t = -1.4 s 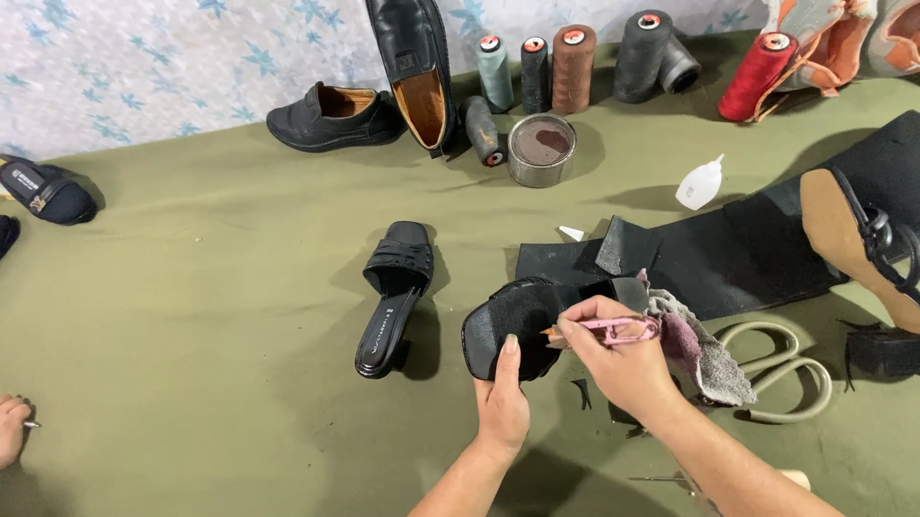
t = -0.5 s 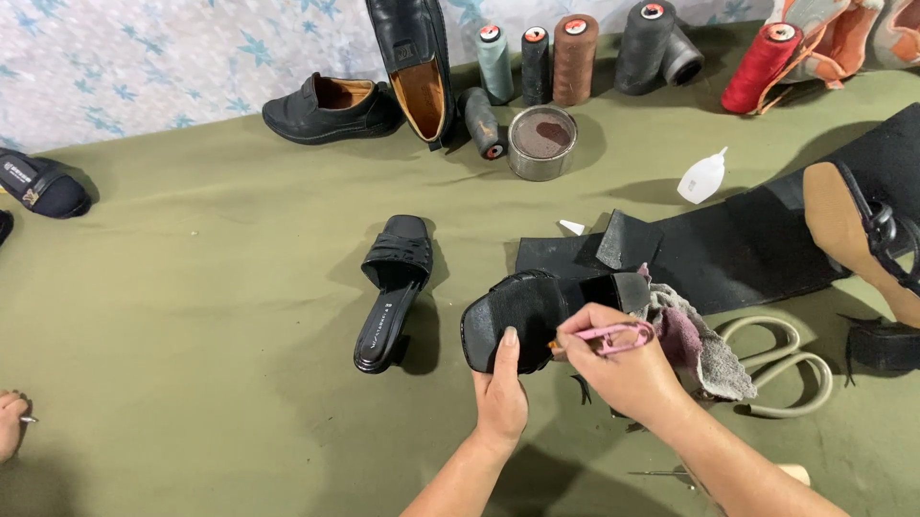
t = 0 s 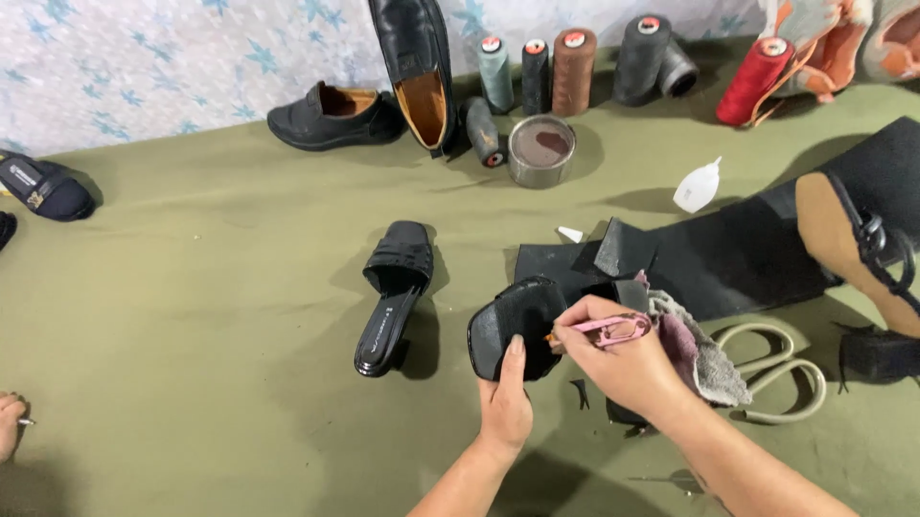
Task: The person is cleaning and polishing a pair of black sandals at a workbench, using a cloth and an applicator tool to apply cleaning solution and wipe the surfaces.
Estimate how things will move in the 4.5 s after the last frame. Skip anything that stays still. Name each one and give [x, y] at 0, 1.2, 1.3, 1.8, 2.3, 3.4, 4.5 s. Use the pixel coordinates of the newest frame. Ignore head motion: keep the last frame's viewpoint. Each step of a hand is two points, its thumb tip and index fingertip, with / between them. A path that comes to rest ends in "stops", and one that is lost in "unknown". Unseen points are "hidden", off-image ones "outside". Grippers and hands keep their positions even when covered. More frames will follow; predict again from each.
pink thread snips: [601, 330] [604, 326] [604, 324] [604, 331] [605, 356] [599, 342] [599, 319]
left hand: [516, 342]/[524, 315] [521, 344]/[533, 320] [520, 343]/[533, 318] [521, 344]/[533, 316] [518, 344]/[531, 318] [517, 338]/[530, 318] [495, 352]/[508, 311]
right hand: [564, 329]/[559, 337] [569, 328]/[565, 344] [567, 326]/[565, 341] [570, 332]/[563, 344] [567, 359]/[565, 372] [568, 349]/[562, 365] [563, 321]/[562, 337]

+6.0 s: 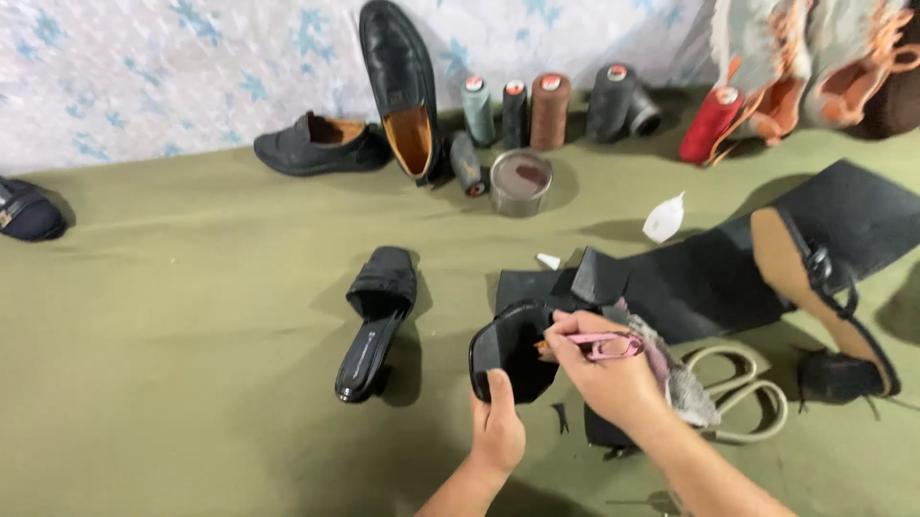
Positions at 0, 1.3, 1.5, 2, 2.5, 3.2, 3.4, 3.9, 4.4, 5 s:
glossy black heeled sandal: [529, 348] [523, 343] [525, 328] [520, 337] [519, 338] [523, 338] [525, 337] stops
pink thread snips: [594, 343] [589, 330] [582, 361] [589, 358] [596, 331] [594, 346] [596, 360] [591, 354] [582, 367] [581, 361]
left hand: [498, 366]/[517, 324] [493, 361]/[483, 369] [475, 349]/[481, 330] [475, 359]/[476, 329] [476, 361]/[479, 331] [483, 358]/[487, 321] [481, 359]/[482, 325] [458, 355]/[504, 323] [471, 358]/[499, 325] [483, 366]/[508, 328]
right hand: [555, 339]/[552, 346] [545, 323]/[539, 335] [543, 363]/[543, 380] [545, 370]/[548, 387] [554, 333]/[548, 347] [550, 343]/[545, 354] [552, 362]/[549, 372] [547, 348]/[547, 367] [534, 371]/[530, 385] [543, 363]/[546, 380]

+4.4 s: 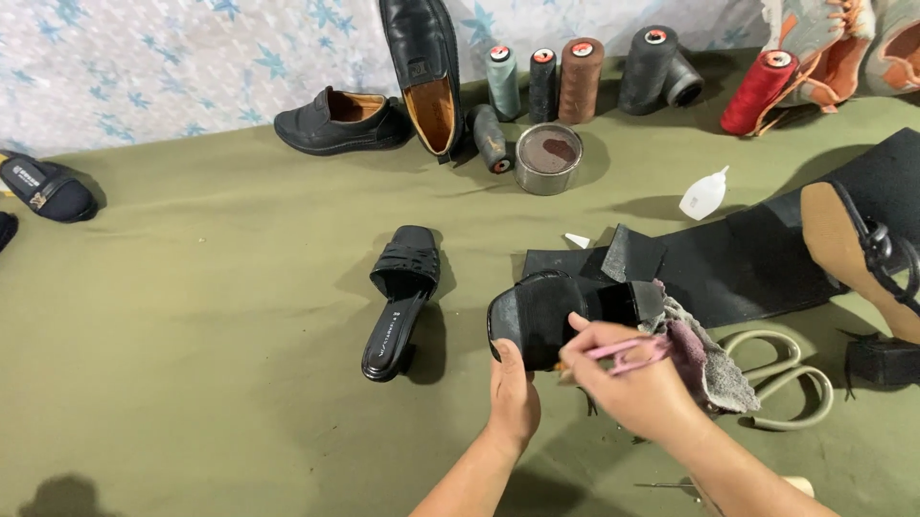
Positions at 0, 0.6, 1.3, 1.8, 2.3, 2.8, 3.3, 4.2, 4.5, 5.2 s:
glossy black heeled sandal: [556, 313] [559, 317] [555, 316] [560, 314] [479, 316] [505, 314] [531, 320] [532, 311] [511, 302] [561, 323]
pink thread snips: [618, 353] [620, 349] [612, 340] [612, 371] [745, 310] hidden hidden [625, 275] stops
purple and grey cloth: [707, 359] [707, 359] [707, 359] [707, 359] [693, 345] [647, 309] [579, 292] [574, 275] [562, 336] [592, 391]
left hand: [499, 341]/[527, 307] [512, 350]/[536, 311] [507, 345]/[530, 304] [519, 340]/[518, 311] [417, 308]/[449, 318] [451, 304]/[494, 279] [490, 302]/[519, 296] [520, 300]/[516, 280] [481, 288]/[493, 274] [595, 381]/[551, 308]
right hand: [565, 356]/[560, 370] [574, 347]/[578, 365] [571, 341]/[567, 358] [565, 376]/[567, 396] [723, 329]/[759, 346] [635, 302]/[635, 281] [595, 297]/[587, 309] [568, 315]/[555, 282] [552, 332]/[545, 320] [581, 375]/[581, 360]

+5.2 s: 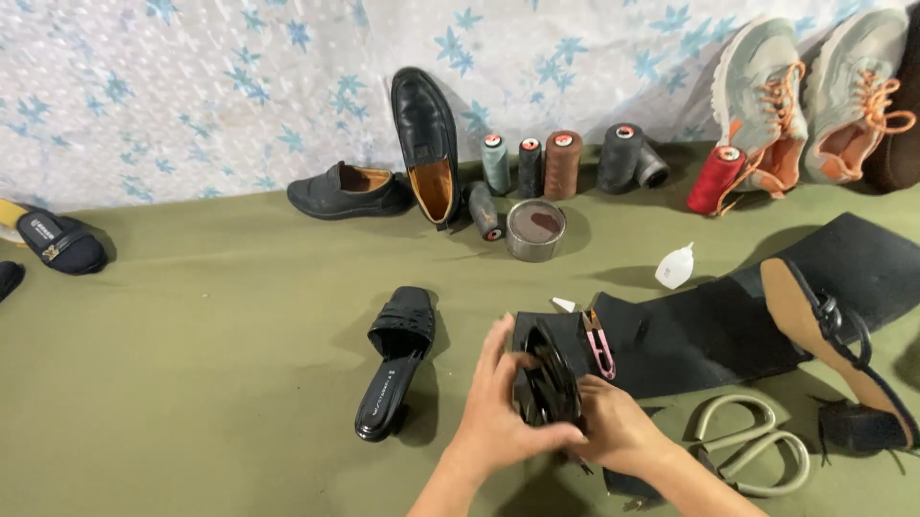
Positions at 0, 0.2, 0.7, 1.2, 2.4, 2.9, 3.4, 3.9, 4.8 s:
glossy black heeled sandal: [546, 382] [537, 376] [533, 382] [534, 381] [506, 388] [503, 365] [534, 382] [548, 380] [563, 361]
purple and grey cloth: [578, 451] [569, 359] [551, 343] [559, 330] [549, 393] [539, 379] [582, 414] [595, 355] [569, 449]
left hand: [577, 438]/[537, 368] [571, 424]/[533, 386] [566, 427]/[535, 391] [569, 422]/[536, 395] [535, 421]/[513, 362] [521, 392]/[507, 349] [535, 398]/[540, 391] [569, 412]/[556, 398] [563, 372]/[536, 341]
right hand: [568, 437]/[568, 421] [586, 376]/[561, 334] [592, 391]/[539, 338] [599, 427]/[548, 349] [545, 394]/[543, 380] [557, 387]/[550, 381] [599, 379]/[595, 387] [596, 351]/[582, 339] [552, 396]/[547, 367]

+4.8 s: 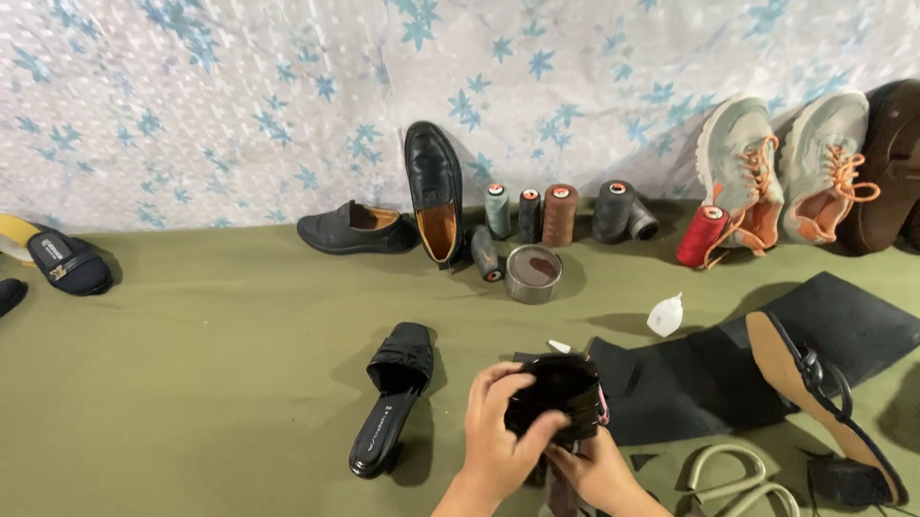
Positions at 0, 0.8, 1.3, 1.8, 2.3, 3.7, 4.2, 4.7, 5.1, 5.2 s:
glossy black heeled sandal: [556, 402] [557, 396] [541, 375] [547, 373] [567, 395] [526, 383] [494, 397] [506, 398] [513, 399] [518, 395]
purple and grey cloth: [561, 491] [594, 468] [630, 429] [554, 409] [567, 354] [544, 411] outside outside stops
left hand: [557, 411]/[531, 380] [578, 452]/[559, 427] [529, 414]/[532, 431] [550, 422]/[544, 409] [576, 477]/[542, 419] [517, 408]/[527, 396] [472, 391]/[520, 384] [480, 398]/[516, 419] [487, 408]/[511, 447] [488, 407]/[510, 446]
right hand: [545, 437]/[540, 409] [577, 425]/[578, 441] [674, 370]/[638, 389] [550, 441]/[547, 421] [563, 412]/[569, 430] [540, 432]/[536, 419] outside [564, 465]/[556, 452] [546, 470]/[542, 484] [549, 486]/[535, 431]

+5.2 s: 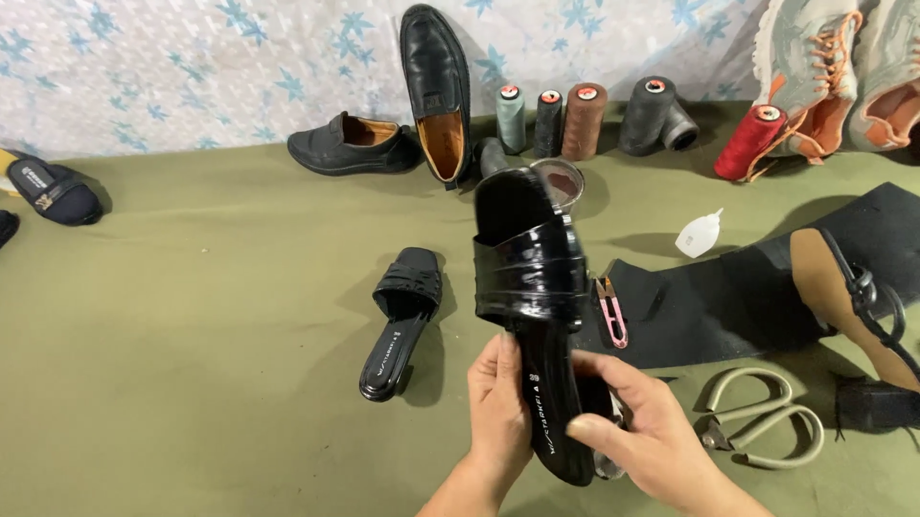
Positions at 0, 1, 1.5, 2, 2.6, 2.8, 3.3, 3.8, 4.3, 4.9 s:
glossy black heeled sandal: [539, 325] [571, 361] [481, 393] [490, 407] [501, 408] [515, 397] stops
purple and grey cloth: [608, 457] [608, 457] [608, 457] [711, 394] [517, 376] [561, 337] [561, 459] [636, 479] [599, 480] [656, 494]
left hand: [506, 337]/[529, 377] [577, 396]/[537, 330] [466, 375]/[450, 341] [494, 355]/[517, 360] [544, 355]/[568, 362] [546, 357]/[576, 363] [530, 359]/[562, 362] [532, 362]/[560, 357] [533, 357]/[560, 357] [532, 350]/[557, 353]
right hand: [572, 418]/[556, 361] [593, 374]/[571, 371] [535, 458]/[525, 443] [749, 362]/[736, 368] [542, 424]/[513, 402] [565, 363]/[553, 338] [584, 466]/[574, 440] [629, 475]/[622, 450] [602, 479]/[591, 465] [666, 469]/[663, 459]

